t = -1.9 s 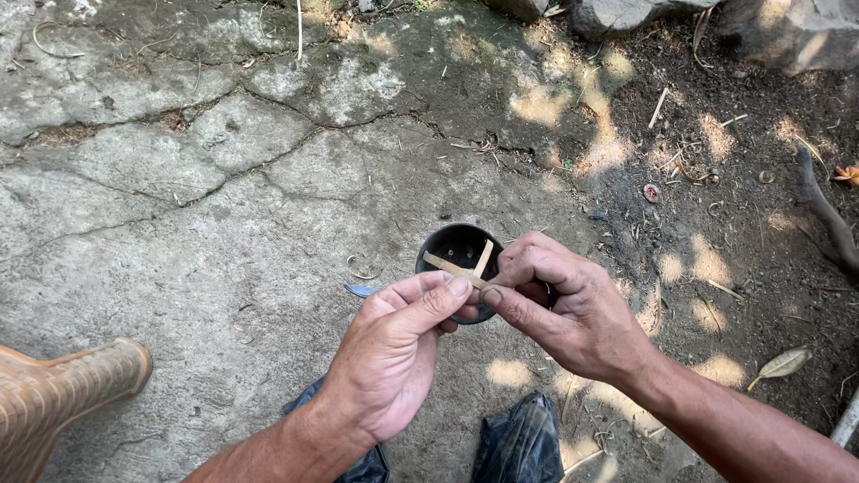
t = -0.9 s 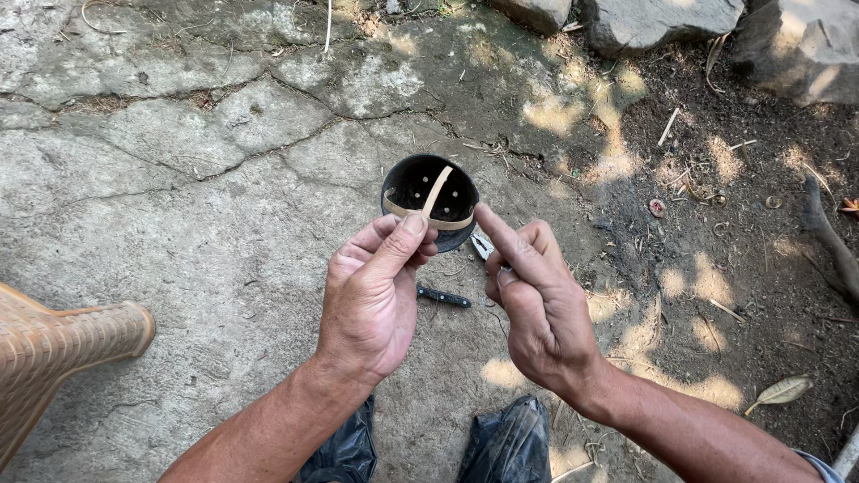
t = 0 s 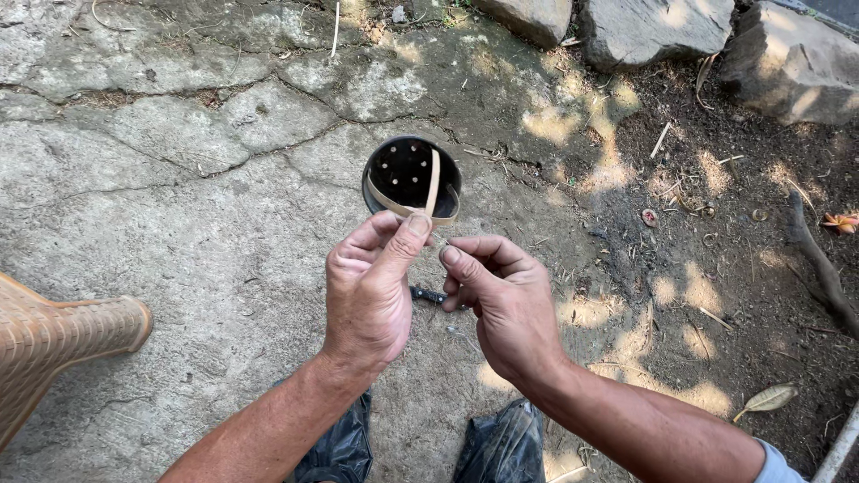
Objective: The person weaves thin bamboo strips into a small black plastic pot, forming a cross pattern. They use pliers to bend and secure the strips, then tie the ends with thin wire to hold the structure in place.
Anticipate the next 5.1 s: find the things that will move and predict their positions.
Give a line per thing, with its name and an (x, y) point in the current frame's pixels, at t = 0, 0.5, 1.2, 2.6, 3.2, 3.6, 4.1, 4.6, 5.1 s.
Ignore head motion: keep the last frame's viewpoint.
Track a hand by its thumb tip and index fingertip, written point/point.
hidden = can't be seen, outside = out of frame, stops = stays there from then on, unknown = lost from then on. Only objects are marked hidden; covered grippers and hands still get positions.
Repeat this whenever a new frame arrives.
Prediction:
black plastic pot with bamboo strips: (412, 180) (405, 181) (408, 178) (401, 189) (402, 194) (399, 199) (403, 208) (400, 206) (408, 211)
thin metal wire: (448, 288) (444, 294) (445, 301) (450, 311) (454, 313) (456, 311) (452, 317) stops
left hand: (415, 228)/(423, 223) (406, 225)/(412, 223) (413, 235)/(427, 244) (418, 245)/(428, 249) (423, 249)/(431, 241) (422, 248)/(432, 243) (417, 248)/(430, 248) (410, 243)/(418, 241) (421, 246)/(428, 246)
right hand: (454, 257)/(447, 251) (447, 243)/(441, 238) (441, 239)/(436, 246) (446, 248)/(440, 231) (451, 246)/(446, 230) (450, 242)/(446, 229) (446, 248)/(442, 239) (441, 264)/(436, 240) (440, 284)/(431, 269)

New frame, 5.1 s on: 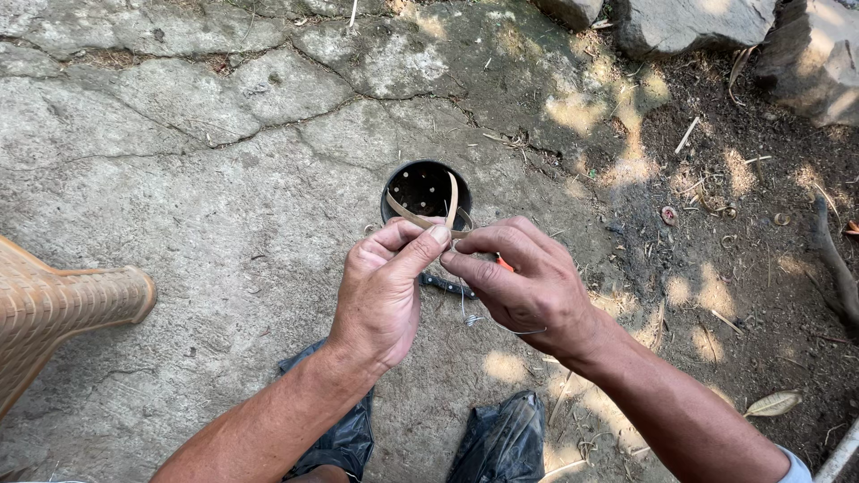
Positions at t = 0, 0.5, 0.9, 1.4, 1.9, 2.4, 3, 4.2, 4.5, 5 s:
black plastic pot with bamboo strips: (425, 196) (436, 199) (444, 205) (445, 203) (444, 202) (433, 200) (438, 194) (444, 215) (444, 216) (446, 202)
thin metal wire: (467, 311) (479, 315) (495, 313) (502, 320) (472, 326) (504, 320) (528, 220) (479, 254) (478, 258) (484, 259)
left hand: (437, 233)/(444, 233) (453, 251)/(460, 256) (456, 253)/(465, 256) (459, 251)/(471, 255) (461, 255)/(473, 266) (461, 249)/(473, 264) (470, 259)/(480, 268) (469, 261)/(476, 275) (470, 263)/(474, 280) (471, 264)/(483, 270)
right hand: (455, 273)/(446, 258) (463, 283)/(463, 261) (470, 280)/(470, 266) (476, 279)/(474, 265) (486, 297)/(471, 274) (482, 292)/(467, 271) (491, 261)/(492, 246) (499, 277)/(476, 260) (502, 283)/(478, 263) (485, 272)/(496, 261)

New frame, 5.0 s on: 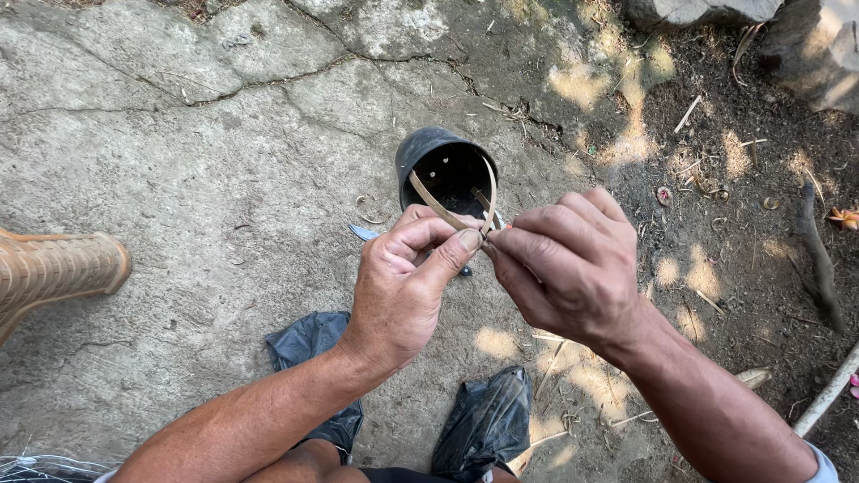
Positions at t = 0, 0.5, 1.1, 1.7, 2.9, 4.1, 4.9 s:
black plastic pot with bamboo strips: (446, 174) (436, 163) (398, 171) (397, 152) (419, 168) (434, 193) (432, 192)
thin metal wire: (485, 236) (484, 235) (465, 222) (486, 236) (466, 247) (473, 253) (471, 253)
left hand: (470, 240)/(482, 247) (471, 240)/(481, 241) (418, 214)/(427, 220) (429, 225)/(432, 230) (457, 251)/(460, 254) (474, 269)/(476, 252) (469, 270)/(469, 254)
right hand: (485, 249)/(497, 239) (488, 252)/(495, 238) (544, 192)/(536, 172) (485, 255)/(508, 201) (478, 260)/(476, 250) (483, 266)/(485, 253) (489, 271)/(480, 256)

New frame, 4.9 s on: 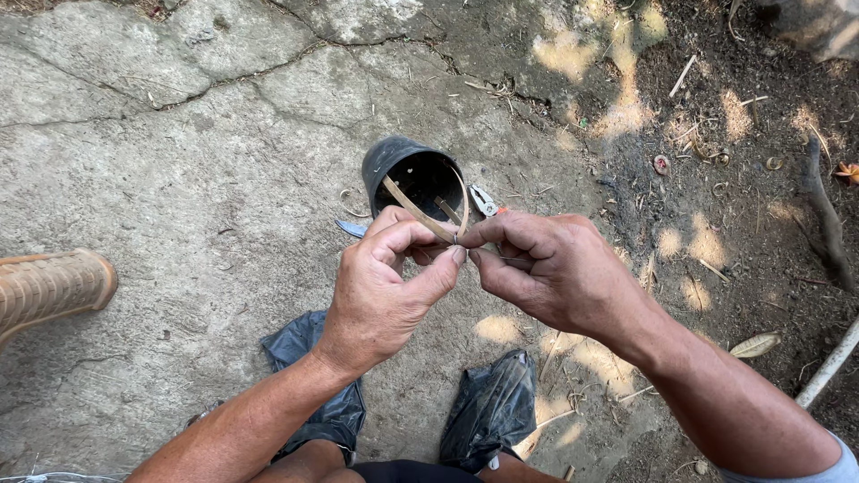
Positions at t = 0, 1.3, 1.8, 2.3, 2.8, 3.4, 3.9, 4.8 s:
black plastic pot with bamboo strips: (413, 181) (413, 185) (422, 188) (420, 180) (432, 176) (435, 188) (443, 191) (445, 200)
thin metal wire: (459, 241) (470, 243) (465, 231) (463, 217) (459, 216) (455, 226) (458, 231) (470, 235)
left hand: (458, 259)/(458, 243) (445, 260)/(444, 250) (448, 267)/(447, 256) (457, 275)/(460, 266) (460, 280)/(460, 267) (457, 283)/(453, 274) (458, 288)/(453, 276) (429, 294)/(441, 269)
right hand: (479, 258)/(469, 243) (497, 257)/(499, 246) (476, 237)/(490, 223) (471, 223)/(469, 216) (479, 224)/(472, 214) (477, 236)/(487, 222) (471, 239)/(491, 224) (479, 231)/(479, 221)

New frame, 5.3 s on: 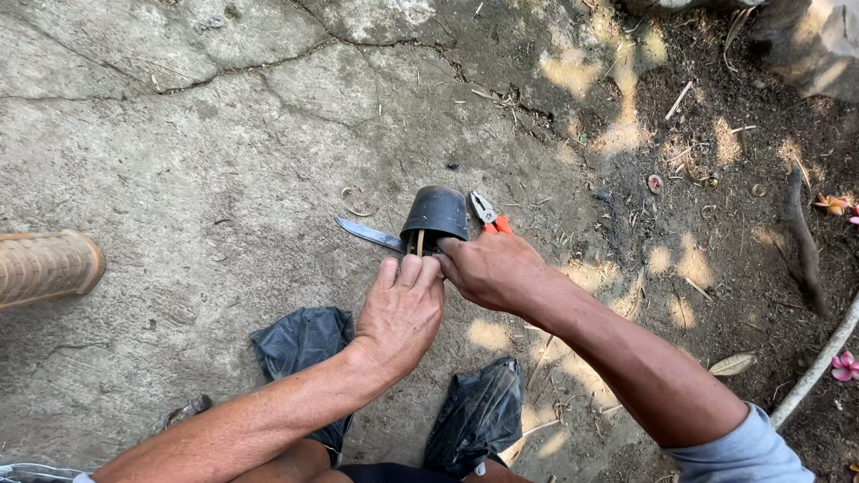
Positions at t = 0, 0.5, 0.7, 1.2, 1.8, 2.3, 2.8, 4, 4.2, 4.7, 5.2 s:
black plastic pot with bamboo strips: (436, 221) (436, 225) (428, 226) (448, 227) (440, 223) (431, 235) (430, 240) (415, 225) (409, 216) stops
thin metal wire: hidden hidden hidden (450, 256) (456, 249) (453, 241) (452, 237) (444, 236) (444, 237) (461, 231) (441, 254)
left hand: (422, 304)/(423, 277) (419, 314)/(419, 291) (413, 305)/(416, 289) (426, 304)/(431, 292) (438, 293)/(445, 271) (434, 270)/(429, 247) (443, 276)/(431, 248) (431, 266)/(411, 226) (428, 265)/(409, 222) (430, 269)/(412, 226) (431, 270)/(418, 226)
right hand: (439, 256)/(457, 255) (432, 262)/(445, 267) (429, 266)/(450, 268) (442, 282)/(447, 272) (452, 265)/(466, 252) (470, 235)/(475, 234) (476, 228)/(474, 231) (462, 235)/(466, 232) (460, 235)/(466, 231) (460, 240)/(473, 241) (446, 267)/(452, 240)

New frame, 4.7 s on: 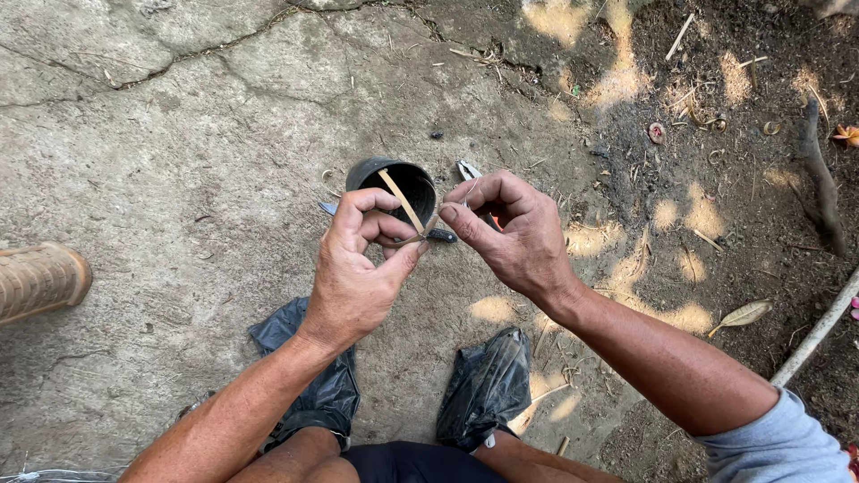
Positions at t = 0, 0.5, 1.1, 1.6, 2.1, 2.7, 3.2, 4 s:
black plastic pot with bamboo strips: (393, 192) (392, 190) (414, 219) (411, 218) (408, 208) (396, 197) (376, 185) (384, 208)
thin metal wire: (450, 204) (431, 230) (438, 227) (433, 231) (435, 236) (429, 233) (424, 233) (427, 227)
left hand: (422, 246)/(398, 204) (423, 248)/(404, 203) (429, 250)/(417, 223) (430, 252)/(430, 240) (430, 251)/(428, 241) (425, 241)/(419, 238) (425, 243)/(417, 242) (430, 248)/(426, 246)
right hand: (450, 214)/(463, 213) (437, 243)/(440, 215) (449, 238)/(450, 220) (444, 242)/(444, 224) (449, 251)/(449, 234) (443, 265)/(440, 248) (440, 268)/(435, 253) (445, 258)/(431, 224)

